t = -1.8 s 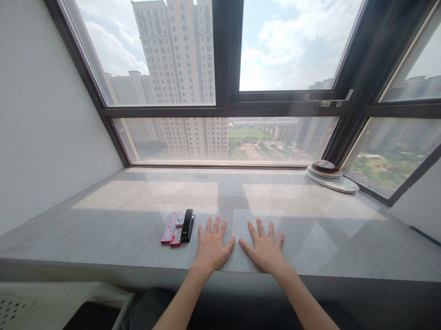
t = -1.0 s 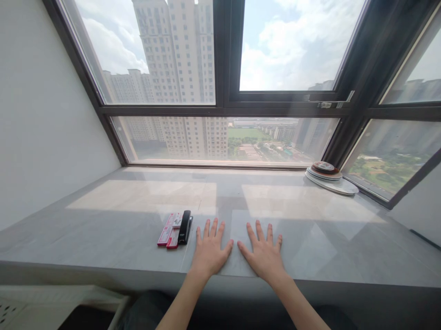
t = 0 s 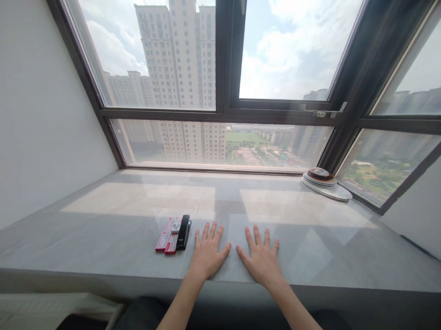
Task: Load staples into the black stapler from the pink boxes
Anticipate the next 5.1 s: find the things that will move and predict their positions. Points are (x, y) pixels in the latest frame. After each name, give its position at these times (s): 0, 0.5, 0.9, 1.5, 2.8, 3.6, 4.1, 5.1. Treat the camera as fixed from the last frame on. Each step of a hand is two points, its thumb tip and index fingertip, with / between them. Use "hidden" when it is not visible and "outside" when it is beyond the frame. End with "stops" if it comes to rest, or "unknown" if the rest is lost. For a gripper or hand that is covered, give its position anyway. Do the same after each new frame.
black stapler: (183, 232) (183, 232) (183, 232) (183, 232) (183, 232) (183, 232) (183, 232) (236, 223)

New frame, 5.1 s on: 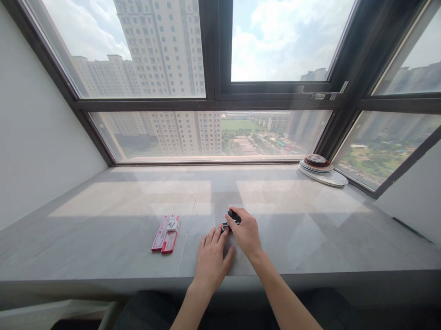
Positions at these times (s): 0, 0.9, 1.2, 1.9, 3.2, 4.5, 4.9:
black stapler: (232, 220) (242, 225) (242, 225) (242, 225) (242, 225) (247, 233) (235, 234)
pink staple box: (169, 242) (220, 250) (237, 246) (233, 248) (240, 252) stops
strip of metal staples: hidden hidden hidden (231, 243) (240, 247) hidden hidden
left hand: (232, 247)/(230, 230) (216, 256)/(220, 247) (230, 254)/(231, 241) (227, 255)/(228, 237) (222, 235)/(218, 227) (228, 244)/(227, 238) (229, 245)/(226, 237)
right hand: (230, 215)/(230, 210) (240, 247)/(239, 250) (248, 239)/(252, 248) (242, 243)/(239, 244) (239, 254)/(237, 247) (263, 230)/(264, 234) (238, 235)/(239, 229)

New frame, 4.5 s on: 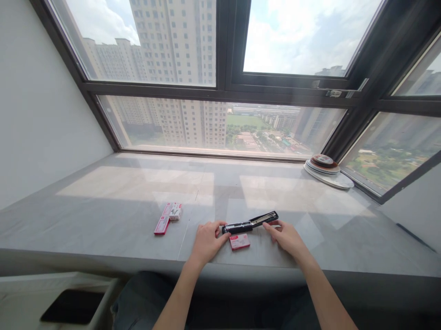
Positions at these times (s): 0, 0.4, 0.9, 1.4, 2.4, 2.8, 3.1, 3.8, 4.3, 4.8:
black stapler: (249, 225) (237, 224) (241, 220) (241, 226) stops
pink staple box: (240, 242) (240, 242) (234, 237) (228, 232) (232, 240) stops
pink staple box: (162, 225) (162, 225) (162, 225) (162, 225) (200, 239) (231, 232) (230, 232) (230, 232) hidden hidden
pink staple box: (168, 210) (168, 210) (168, 210) (168, 210) (168, 210) (168, 210) (178, 217) (202, 235) (231, 229) (232, 231)
small white patterned box: (176, 212) (176, 212) (176, 212) (176, 212) (176, 212) (176, 212) (176, 212) (176, 212) (176, 212) (197, 211)
left hand: (229, 234)/(228, 227) (230, 234)/(227, 227) (233, 253)/(253, 244) (226, 245)/(226, 215) (203, 248)/(200, 230) (240, 249)/(238, 222) (182, 201)/(187, 194) (203, 240)/(203, 227) (242, 250)/(240, 219) (196, 205)/(195, 207)
right hand: (265, 223)/(265, 227) (240, 225)/(241, 220) (245, 222)/(245, 217) (243, 229)/(238, 223) (240, 229)/(240, 222) (240, 229)/(238, 222) (241, 229)/(239, 222) (241, 229)/(239, 223) (242, 229)/(240, 223) (235, 244)/(242, 223)

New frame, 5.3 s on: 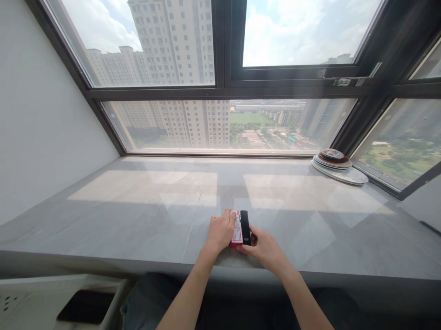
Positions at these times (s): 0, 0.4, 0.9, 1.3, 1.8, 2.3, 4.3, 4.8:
black stapler: (245, 227) (289, 225) (320, 225) stops
pink staple box: (237, 233) (282, 230) (313, 228) stops
small white patterned box: (235, 216) (277, 214) (302, 213) stops
left hand: (235, 215)/(236, 214) (277, 216)/(274, 214) (307, 210)/(286, 203) (231, 225)/(233, 216) (220, 236)/(221, 219) (228, 270)/(223, 224) (222, 244)/(223, 224) unknown
right hand: (240, 247)/(241, 232) (286, 243)/(285, 236) (326, 240)/(329, 216) (262, 239)/(260, 217) (252, 235)/(253, 218) (250, 269)/(251, 223) (282, 259)/(266, 256) unknown

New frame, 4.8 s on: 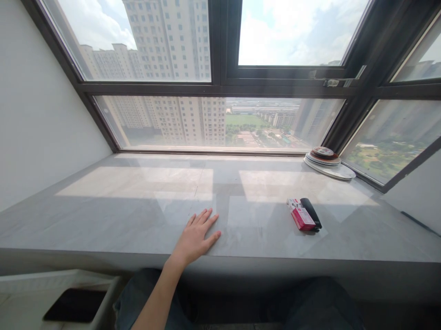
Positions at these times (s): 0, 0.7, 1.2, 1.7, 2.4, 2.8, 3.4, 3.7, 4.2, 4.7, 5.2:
black stapler: (311, 214) (311, 214) (311, 214) (302, 214) (257, 216) (263, 220) (262, 220) (265, 222) (232, 216) (249, 218) (249, 218)
pink staple box: (306, 228) (306, 228) (306, 228) (306, 228) (306, 228) (306, 228) (218, 217) (219, 219) (231, 234) stops
pink staple box: (305, 217) (305, 217) (305, 217) (294, 217) (221, 213) (197, 203) (185, 221) stops
small white patterned box: (294, 204) (294, 204) (294, 204) (286, 204) (223, 201) (225, 193) stops

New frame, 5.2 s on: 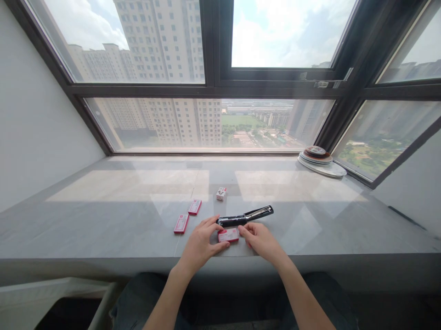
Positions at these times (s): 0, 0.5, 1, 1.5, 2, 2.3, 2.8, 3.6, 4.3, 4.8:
pink staple box: (228, 236) (224, 235) (224, 235) (224, 235) (228, 236) (232, 236) (236, 235) (201, 224) (216, 210) hidden
pink staple box: (194, 207) (194, 207) (194, 207) (194, 207) (194, 207) (194, 207) (194, 207) (194, 207) (205, 198) hidden
small white patterned box: (221, 193) (221, 193) (221, 193) (221, 193) (221, 193) (221, 193) (221, 193) (221, 193) (221, 193) (221, 209)
strip of metal staples: hidden hidden hidden (222, 218) (230, 233) hidden hidden hidden hidden hidden
left hand: (227, 244)/(225, 233) (223, 244)/(223, 233) (223, 242)/(222, 231) (222, 242)/(223, 231) (219, 243)/(215, 234) (223, 233)/(222, 242) (231, 230)/(229, 228) (206, 227)/(201, 229) (221, 211)/(215, 194) (225, 221)/(228, 210)
right hand: (240, 228)/(242, 239) (250, 223)/(251, 228) (229, 219)/(229, 223) (219, 219)/(219, 220) (240, 233)/(241, 235) (244, 233)/(248, 242) (257, 211)/(256, 210) (235, 217)/(238, 215) (241, 214)/(245, 224) (238, 217)/(234, 218)

